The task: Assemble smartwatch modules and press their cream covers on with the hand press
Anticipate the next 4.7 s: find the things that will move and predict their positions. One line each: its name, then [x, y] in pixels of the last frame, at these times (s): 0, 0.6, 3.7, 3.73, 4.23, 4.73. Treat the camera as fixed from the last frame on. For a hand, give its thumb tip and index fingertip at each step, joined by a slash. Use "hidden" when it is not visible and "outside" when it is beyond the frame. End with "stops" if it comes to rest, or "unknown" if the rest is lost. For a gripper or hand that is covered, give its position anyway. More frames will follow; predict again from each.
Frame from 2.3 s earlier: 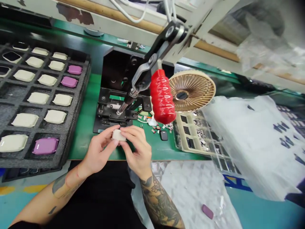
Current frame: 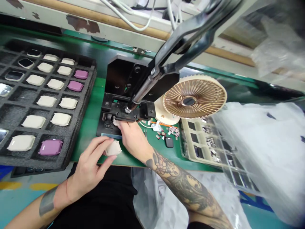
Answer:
red-handled press lever: [185, 67] [167, 104] stops
black tweezers: [145, 134] hidden hidden hidden [148, 156] [146, 147]
smartwatch with cream cover: [117, 123] [139, 142] hidden hidden hidden hidden
smartwatch module: [113, 149] [118, 123] hidden hidden hidden hidden
cream watch cover: [113, 148] [118, 122] hidden hidden hidden hidden
smartwatch module: hidden hidden [97, 191] [113, 174] [120, 143] [120, 144]
left hand: [111, 153]/[115, 140] [116, 134]/[126, 124] [105, 174]/[115, 164] [105, 174]/[115, 164] [122, 145]/[122, 133] [122, 147]/[124, 139]
right hand: [121, 128]/[113, 121] [143, 147]/[137, 135] [146, 145]/[142, 139] [147, 145]/[142, 141] [138, 152]/[138, 145] [138, 146]/[135, 143]

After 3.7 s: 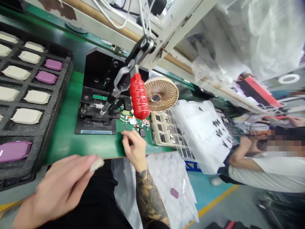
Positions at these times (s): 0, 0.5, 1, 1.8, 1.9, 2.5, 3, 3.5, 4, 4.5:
black tweezers: hidden [126, 143] [125, 137] [181, 155] [223, 149] [125, 131] [127, 138] stops
smartwatch module: [96, 165] [101, 137] [101, 137] [99, 136] [103, 138] [102, 143] [103, 143] [102, 144] [106, 143] [108, 143]
left hand: [88, 167]/[98, 154] [104, 138]/[103, 127] [104, 139]/[105, 133] [104, 135]/[100, 126] [106, 138]/[103, 126] [104, 144]/[100, 138] [104, 144]/[102, 138] [103, 145]/[101, 138] [109, 146]/[110, 143] [111, 145]/[112, 146]
right hand: [126, 136]/[121, 133] [118, 142]/[118, 135] [118, 137]/[115, 134] [181, 152]/[170, 156] [213, 143]/[198, 148] [125, 140]/[121, 135] [181, 128]/[174, 125] [172, 127]/[169, 128] [174, 129]/[170, 126] [112, 141]/[111, 140]

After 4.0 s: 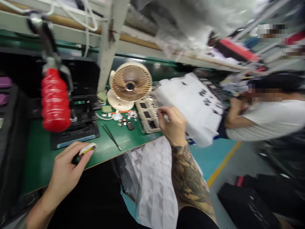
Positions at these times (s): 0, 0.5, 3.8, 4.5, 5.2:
smartwatch module: [87, 149] [82, 151] [88, 144] [78, 143] [81, 147]
cream watch cover: hidden hidden outside [79, 141] [81, 145]
left hand: [91, 152]/[92, 148] [92, 150]/[94, 150] [90, 145]/[88, 135] [84, 147]/[83, 131] [83, 150]/[87, 141]
right hand: [157, 113]/[154, 111] [91, 146]/[87, 146] outside [86, 146]/[77, 140] [89, 145]/[85, 144]

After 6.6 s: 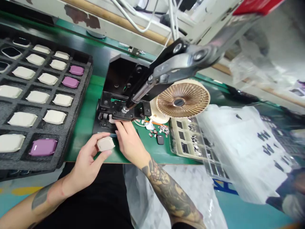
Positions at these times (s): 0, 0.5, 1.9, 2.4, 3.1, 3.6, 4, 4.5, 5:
red-handled press lever: [257, 6] [257, 6] hidden hidden [117, 102] stops
black tweezers: [140, 144] [140, 144] [140, 144] [140, 144] [144, 155] [143, 154] [141, 150] [140, 154] [143, 147]
smartwatch module: [113, 119] [133, 134] hidden hidden hidden hidden hidden hidden hidden
cream watch cover: [113, 119] [133, 134] hidden hidden hidden hidden hidden hidden hidden
smartwatch module: [105, 144] [113, 131] [107, 121] hidden hidden hidden hidden hidden hidden
cream watch cover: [105, 144] [113, 131] [107, 121] hidden hidden hidden hidden hidden hidden
smartwatch module: hidden hidden outside outside [117, 144] [117, 141] [116, 143] [116, 142] [112, 138]
left hand: [110, 148]/[108, 135] [112, 137]/[115, 124] outside/[6, 104] outside [119, 145]/[121, 135] [119, 144]/[119, 133] [118, 145]/[119, 134] [118, 144]/[118, 132] [117, 140]/[115, 129]
right hand: [117, 131]/[111, 121] [136, 141]/[131, 128] unknown

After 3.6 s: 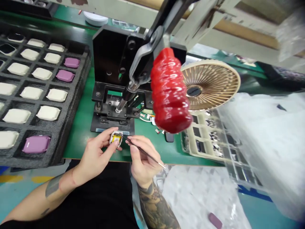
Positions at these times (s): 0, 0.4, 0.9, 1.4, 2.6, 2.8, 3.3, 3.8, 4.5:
black tweezers: [145, 153] [143, 149] [142, 152] [146, 145] [140, 131] [145, 140] stops
smartwatch module: [116, 138] [116, 140] [115, 139] [110, 135] [117, 144] [118, 145] [119, 146] [121, 147] [125, 149]
left hand: [119, 141]/[119, 129] [118, 143]/[120, 131] [118, 141]/[118, 128] [115, 137]/[114, 125] [120, 149]/[117, 138] [120, 150]/[118, 138] [119, 149]/[119, 140] unknown
right hand: [130, 145]/[130, 141] [131, 144]/[131, 141] [127, 147]/[127, 144] [141, 145]/[141, 141] [150, 145]/[142, 139] [213, 129]/[202, 124] [216, 122]/[210, 123] [228, 122]/[219, 116] [134, 145]/[132, 145]

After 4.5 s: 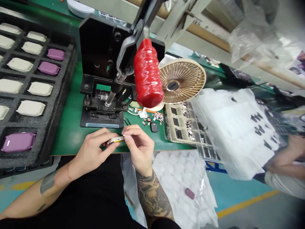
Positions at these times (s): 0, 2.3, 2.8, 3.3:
smartwatch module: [116, 140] hidden hidden [115, 131]
right hand: [124, 135]/[122, 135] outside unknown

